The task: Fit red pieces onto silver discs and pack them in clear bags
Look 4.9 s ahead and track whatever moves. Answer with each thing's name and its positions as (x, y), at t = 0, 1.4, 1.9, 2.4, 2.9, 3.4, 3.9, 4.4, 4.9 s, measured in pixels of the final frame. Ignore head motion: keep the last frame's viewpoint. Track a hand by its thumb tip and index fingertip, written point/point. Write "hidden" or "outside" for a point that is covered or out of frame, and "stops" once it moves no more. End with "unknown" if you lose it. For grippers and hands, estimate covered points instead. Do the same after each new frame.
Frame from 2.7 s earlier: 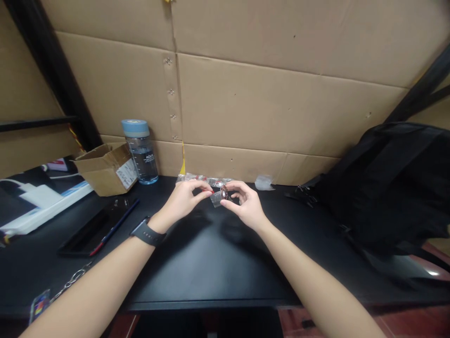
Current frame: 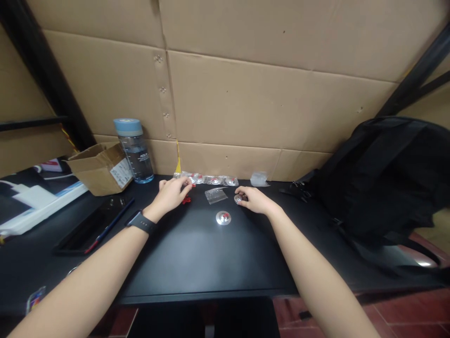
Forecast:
silver disc: (239, 199) (213, 191) (214, 190) (213, 190) (212, 190) (213, 192) (213, 191) (214, 193) (214, 195)
left hand: (192, 186)/(192, 188) (214, 190)/(216, 191) (213, 191)/(213, 191) (212, 191)/(210, 184) (209, 192)/(206, 184) (210, 192)/(210, 189) (213, 191)/(206, 185) (211, 188)/(204, 183) (219, 202)/(218, 200)
right hand: (239, 202)/(235, 195) (213, 203)/(217, 183) (214, 200)/(219, 183) (214, 199)/(219, 184) (212, 201)/(217, 186) (213, 197)/(214, 190) (213, 200)/(216, 189) (216, 194)/(216, 196) (217, 196)/(216, 200)

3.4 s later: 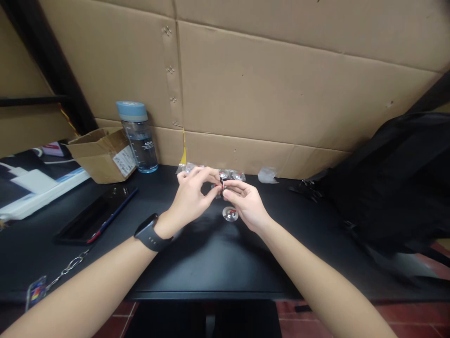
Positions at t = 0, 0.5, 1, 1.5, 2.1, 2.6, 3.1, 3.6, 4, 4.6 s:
silver disc: (231, 213) (231, 213) (231, 213) (231, 213) (232, 214) (229, 191) (229, 191) (233, 193) (237, 192) (234, 201)
silver disc: (222, 187) (223, 186) (223, 188) (223, 190) (219, 191) (224, 191) (225, 190) (230, 193) (234, 191) (232, 202)
small red piece: (233, 212) (233, 212) (233, 212) (233, 212) (235, 210) (235, 202) (234, 193) (237, 195) (241, 193) hidden
left hand: (219, 186)/(220, 183) (223, 185)/(215, 179) (221, 182)/(213, 177) (228, 198)/(226, 195) (217, 188)/(216, 190) (225, 191)/(224, 192) (225, 193)/(225, 195) (221, 203)/(224, 197) (218, 206)/(223, 200) (215, 210)/(223, 206)
right hand: (223, 193)/(223, 184) (223, 196)/(226, 184) (226, 189)/(225, 191) (226, 191)/(224, 195) (234, 211)/(234, 212) (229, 188)/(231, 191) (229, 199)/(224, 185) (232, 202)/(227, 187) (231, 200)/(235, 189) (233, 208)/(237, 203)

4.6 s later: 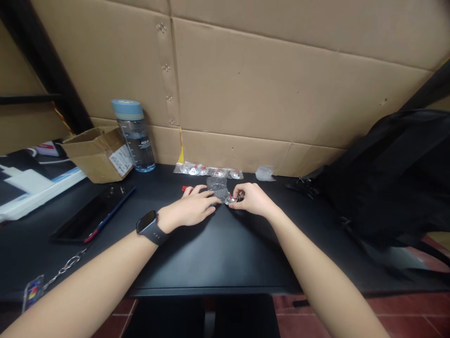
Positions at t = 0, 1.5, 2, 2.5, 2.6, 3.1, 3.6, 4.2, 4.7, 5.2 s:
silver disc: (231, 199) (219, 197) (219, 195) (218, 192) (215, 192) (219, 191) (217, 194) (219, 192) (218, 190) (218, 187)
silver disc: (230, 200) (219, 198) (219, 196) (218, 193) (215, 193) (219, 192) (217, 195) (219, 192) (218, 190) (218, 188)
small clear bag: (218, 189) (214, 188) (215, 189) (218, 196) (217, 196) (220, 198) (217, 195) (219, 192) (218, 190) (217, 188)
left hand: (213, 208)/(221, 204) (208, 213)/(217, 208) (208, 214)/(219, 210) (211, 209)/(217, 206) (211, 212)/(217, 206) (205, 198)/(213, 196) (207, 197)/(206, 199) (210, 189)/(208, 187) (213, 194)/(215, 183) (206, 185)/(208, 176)
right hand: (230, 206)/(235, 201) (226, 205)/(220, 203) (222, 199)/(225, 196) (221, 195)/(225, 191) (221, 195)/(225, 191) (225, 192)/(226, 189) (227, 197)/(227, 198) (227, 194)/(221, 188) (224, 193)/(222, 184) (224, 191)/(225, 181)

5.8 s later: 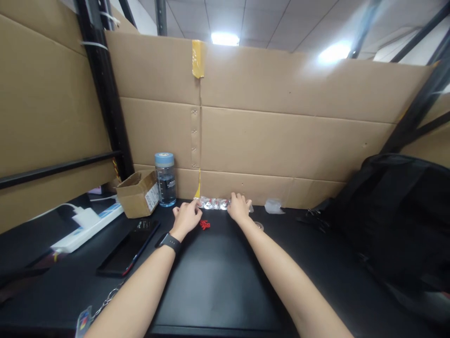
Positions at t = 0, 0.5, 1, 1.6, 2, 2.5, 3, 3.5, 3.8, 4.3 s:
silver disc: (259, 226) (259, 226) (259, 226) (258, 225) (257, 224) (257, 222) (235, 217) stops
small clear bag: (240, 214) (247, 208) stops
small clear bag: hidden (273, 208) (273, 208) (234, 219) stops
small red piece: hidden hidden hidden hidden hidden (215, 212) (222, 215) (230, 217) (235, 219) (235, 224)
left hand: (198, 210)/(201, 207) (204, 213)/(205, 211) (203, 211)/(204, 209) (205, 219)/(207, 221) (207, 225)/(206, 226) (216, 214)/(216, 211) (233, 219)/(233, 220) stops
right hand: (231, 204)/(231, 197) (274, 215)/(269, 209) (278, 210)/(273, 207) (237, 225)/(233, 217) (254, 230)/(250, 221) (255, 227)/(253, 219) (236, 225)/(238, 215) (234, 228)/(237, 215) (234, 227)/(239, 219) (237, 220)/(235, 222)

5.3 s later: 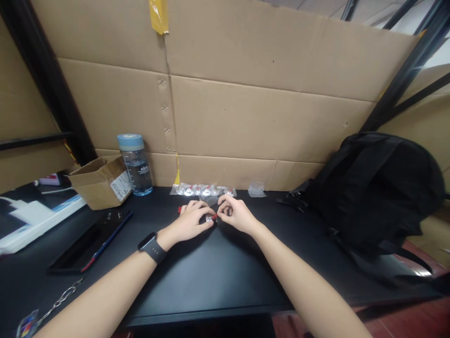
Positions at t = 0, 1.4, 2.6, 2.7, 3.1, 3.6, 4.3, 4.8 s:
silver disc: hidden (216, 201) (211, 201) (212, 201) (215, 204) (216, 208) (222, 224) (222, 224)
small red piece: (215, 218) (203, 220) hidden hidden hidden hidden hidden (204, 223)
small red piece: hidden (207, 204) (209, 203) (210, 203) (213, 205) (211, 210) (225, 221) (226, 215)
left hand: (214, 222)/(216, 217) (207, 205)/(205, 206) (209, 203)/(210, 203) (209, 202)/(210, 203) (209, 204)/(210, 204) (214, 212)/(215, 206) (209, 216)/(211, 215) (207, 217)/(206, 222)
right hand: (220, 215)/(218, 205) (216, 209)/(219, 198) (213, 212)/(218, 201) (213, 211)/(218, 201) (218, 203)/(220, 200) (218, 208)/(218, 203) (226, 216)/(217, 214) (225, 219)/(224, 222)

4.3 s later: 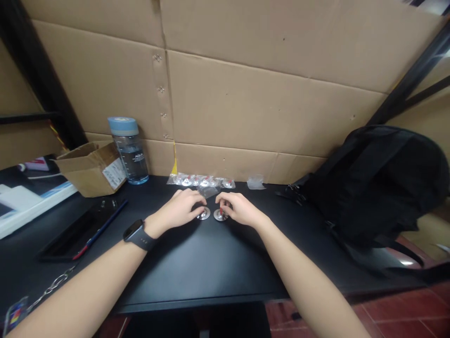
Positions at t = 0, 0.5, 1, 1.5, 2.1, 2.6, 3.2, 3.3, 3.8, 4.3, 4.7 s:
silver disc: (204, 213) (205, 211) (212, 197) (221, 189) (233, 206) (229, 207) (225, 205) (222, 202) (221, 201) stops
silver disc: (220, 215) (220, 215) (215, 197) (223, 190) (234, 205) (230, 206) (225, 204) (223, 201) (222, 200) stops
small clear bag: (209, 192) (209, 192) (209, 192) (209, 192) (214, 198) (215, 200) (213, 199) (211, 197) (212, 196) stops
small red piece: hidden (202, 213) (209, 202) (217, 190) hidden hidden hidden hidden hidden hidden hidden
small red piece: (223, 212) (224, 206) (226, 199) (228, 193) (232, 204) (228, 205) (223, 203) (221, 200) hidden hidden hidden
left hand: (207, 207)/(209, 206) (205, 207)/(204, 212) (211, 198)/(211, 200) (207, 195)/(204, 185) (215, 224)/(220, 214) (213, 232)/(220, 220) (211, 227)/(220, 221) (210, 225)/(221, 221) (214, 223)/(220, 213) (213, 221)/(217, 212) (209, 221)/(216, 216)
right hand: (224, 207)/(216, 205) (223, 210)/(222, 213) (215, 196)/(216, 197) (221, 196)/(221, 185) (228, 215)/(227, 205) (222, 216)/(223, 208) (222, 211)/(217, 201) (223, 208)/(218, 199) (224, 206)/(223, 196) (224, 207)/(220, 200) (218, 209)/(222, 199)

